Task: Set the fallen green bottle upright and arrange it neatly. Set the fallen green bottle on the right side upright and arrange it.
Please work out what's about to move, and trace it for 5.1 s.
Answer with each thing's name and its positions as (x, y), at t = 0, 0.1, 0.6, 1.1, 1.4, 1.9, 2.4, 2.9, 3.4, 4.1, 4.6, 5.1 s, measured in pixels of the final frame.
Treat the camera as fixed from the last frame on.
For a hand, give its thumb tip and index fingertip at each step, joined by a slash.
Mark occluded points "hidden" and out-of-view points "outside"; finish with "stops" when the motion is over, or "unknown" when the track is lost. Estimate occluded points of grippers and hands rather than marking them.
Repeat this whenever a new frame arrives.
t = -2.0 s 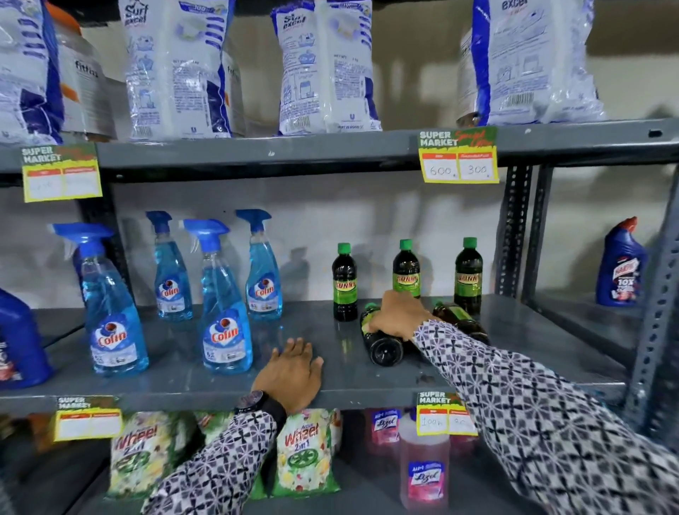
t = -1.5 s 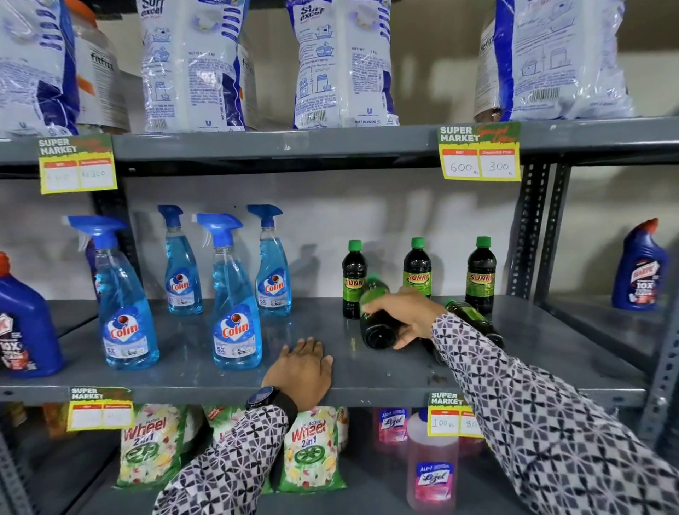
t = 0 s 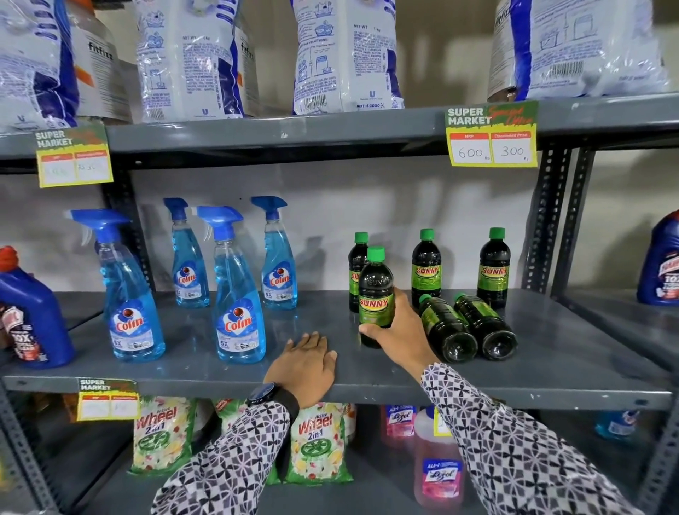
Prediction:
dark green Sunny bottle: (376, 299) (375, 299) (371, 322) stops
dark green Sunny bottle: (446, 328) (446, 328) (446, 328) (446, 328) (446, 328) (448, 331) (433, 332) (428, 298) (428, 299) (428, 298) (435, 305) (458, 321)
right hand: (358, 329)/(384, 290) (359, 330)/(383, 292) (359, 363)/(379, 319) (359, 364)/(378, 318) (359, 366)/(379, 320) (442, 314)/(456, 306) (413, 320)/(431, 315) (404, 316)/(437, 294) (423, 321)/(441, 285) (405, 320)/(443, 287) (418, 332)/(444, 301) (439, 353)/(467, 314)

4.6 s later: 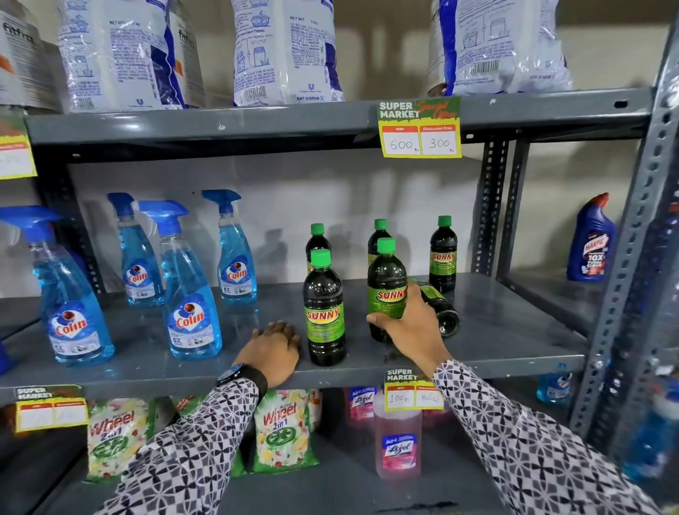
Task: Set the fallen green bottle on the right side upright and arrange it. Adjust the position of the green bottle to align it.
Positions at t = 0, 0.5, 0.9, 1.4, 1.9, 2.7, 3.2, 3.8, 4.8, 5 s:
dark green Sunny bottle: (386, 291) (406, 305) stops
dark green Sunny bottle: (439, 309) (439, 309) (439, 309) (439, 315) (443, 313) (456, 282) (455, 282) (468, 295) (477, 300) (476, 302)
left hand: (294, 336)/(291, 325) (295, 337)/(291, 325) (294, 338)/(291, 324) (294, 338)/(293, 326) (297, 340)/(297, 326) (294, 338)/(293, 324) (294, 340)/(294, 326) (294, 338)/(293, 326) (490, 343)/(453, 307) (479, 331)/(458, 292)
right hand: (369, 317)/(394, 287) (387, 335)/(413, 298) (387, 340)/(412, 297) (440, 295)/(451, 306) (435, 296)/(447, 304) (451, 302)/(469, 279) (442, 310)/(470, 271) (452, 327)/(478, 295) (500, 325)/(508, 295) (494, 328)/(495, 300)

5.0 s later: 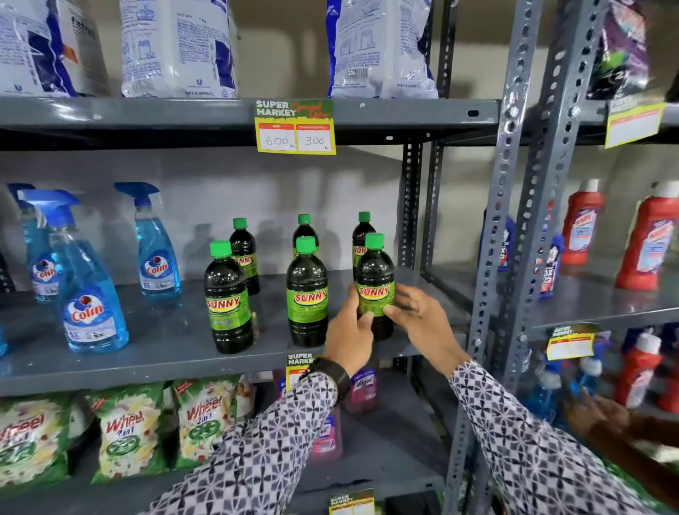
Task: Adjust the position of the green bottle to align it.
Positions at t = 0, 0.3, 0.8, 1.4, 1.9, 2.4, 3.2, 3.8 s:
dark green Sunny bottle: (375, 289) (390, 288) stops
left hand: (370, 315)/(356, 280) (383, 324)/(370, 284) (385, 323)/(373, 284) (308, 326)/(314, 312) (291, 325)/(280, 283) (296, 330)/(288, 289) (208, 327)/(206, 295) (201, 339)/(196, 298)
right hand: (386, 312)/(390, 287) (402, 312)/(405, 289) (404, 315)/(400, 286) (378, 321)/(375, 309) (307, 327)/(318, 297) (315, 330)/(326, 297) (226, 331)/(240, 298) (225, 335)/(238, 302)

